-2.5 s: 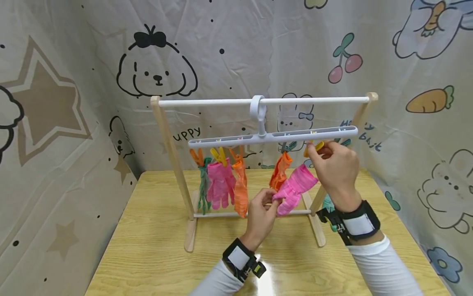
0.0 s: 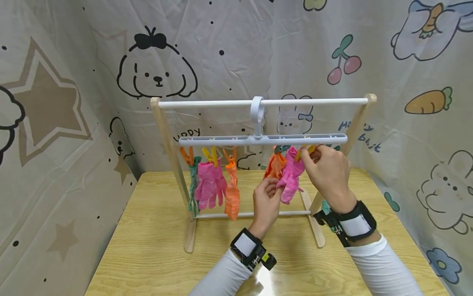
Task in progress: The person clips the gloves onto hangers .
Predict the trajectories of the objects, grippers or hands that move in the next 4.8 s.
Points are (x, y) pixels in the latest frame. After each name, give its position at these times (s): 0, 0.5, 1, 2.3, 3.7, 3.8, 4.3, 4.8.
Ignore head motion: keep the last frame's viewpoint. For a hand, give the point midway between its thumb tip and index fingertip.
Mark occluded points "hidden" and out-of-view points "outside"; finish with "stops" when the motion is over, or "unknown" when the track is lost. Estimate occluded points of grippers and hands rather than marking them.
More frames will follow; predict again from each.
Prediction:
left hand: (277, 182) (277, 185) (278, 189) (273, 197) (270, 202) (270, 203) (267, 210) (263, 219)
right hand: (299, 152) (299, 152) (298, 151) (296, 158) (298, 189) (298, 191) (297, 205) (292, 221)

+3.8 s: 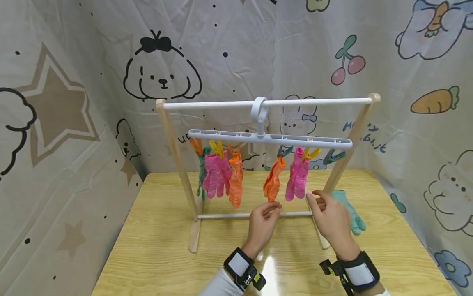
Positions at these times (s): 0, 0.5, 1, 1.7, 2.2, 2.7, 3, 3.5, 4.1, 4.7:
teal glove: (349, 210) (349, 210) (349, 210) (349, 210) (349, 210) (349, 210) (349, 210) (338, 201) (336, 203) (337, 208)
left hand: (274, 204) (271, 210) (266, 219) (269, 232) (281, 240) (293, 244) (297, 247) (302, 250) (302, 250) (304, 247)
right hand: (302, 191) (301, 206) (296, 222) (297, 230) (308, 229) (319, 225) (323, 219) (325, 202) (330, 202) (332, 205)

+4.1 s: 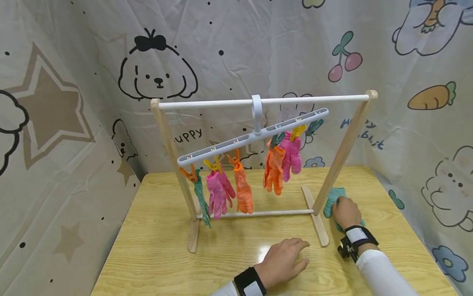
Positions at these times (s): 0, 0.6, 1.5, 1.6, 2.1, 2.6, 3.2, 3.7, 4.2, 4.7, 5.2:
teal glove: (335, 201) (335, 206) (338, 219) (339, 220) (335, 226) (327, 228) (319, 227) stops
left hand: (301, 249) (303, 245) (300, 231) (299, 231) (298, 225) (305, 208) (309, 182) (313, 151) (298, 128) (298, 132) (301, 136)
right hand: (328, 200) (330, 203) (335, 209) (337, 211) (332, 216) (324, 217) (316, 216) (314, 216) stops

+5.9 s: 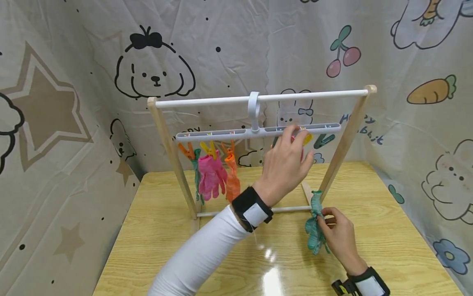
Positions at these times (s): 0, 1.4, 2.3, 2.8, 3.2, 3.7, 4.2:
left hand: (302, 143) (309, 148) (320, 161) (312, 150) (312, 139) (312, 138) (318, 139)

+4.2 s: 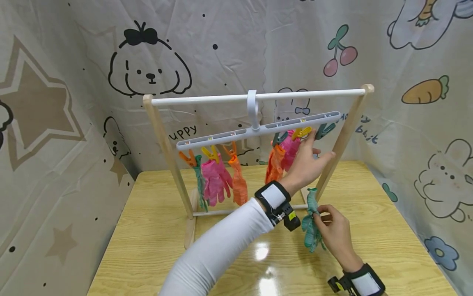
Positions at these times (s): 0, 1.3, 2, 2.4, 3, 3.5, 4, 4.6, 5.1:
teal glove: (311, 221) (312, 219) (315, 215) (315, 215) (315, 215) (317, 214) (318, 211) (319, 208) (319, 207)
left hand: (316, 138) (323, 158) (324, 162) (324, 166) (319, 169) (316, 167) (312, 165) stops
right hand: (307, 210) (308, 207) (312, 201) (313, 201) (312, 201) (314, 200) (315, 199) (316, 196) (317, 193)

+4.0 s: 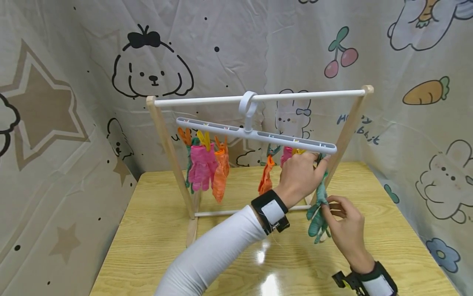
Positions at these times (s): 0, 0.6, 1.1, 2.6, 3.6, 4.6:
teal glove: (319, 211) (319, 208) (319, 208) (320, 207) (319, 207) (321, 199)
right hand: (316, 199) (317, 196) (318, 193) (317, 191) stops

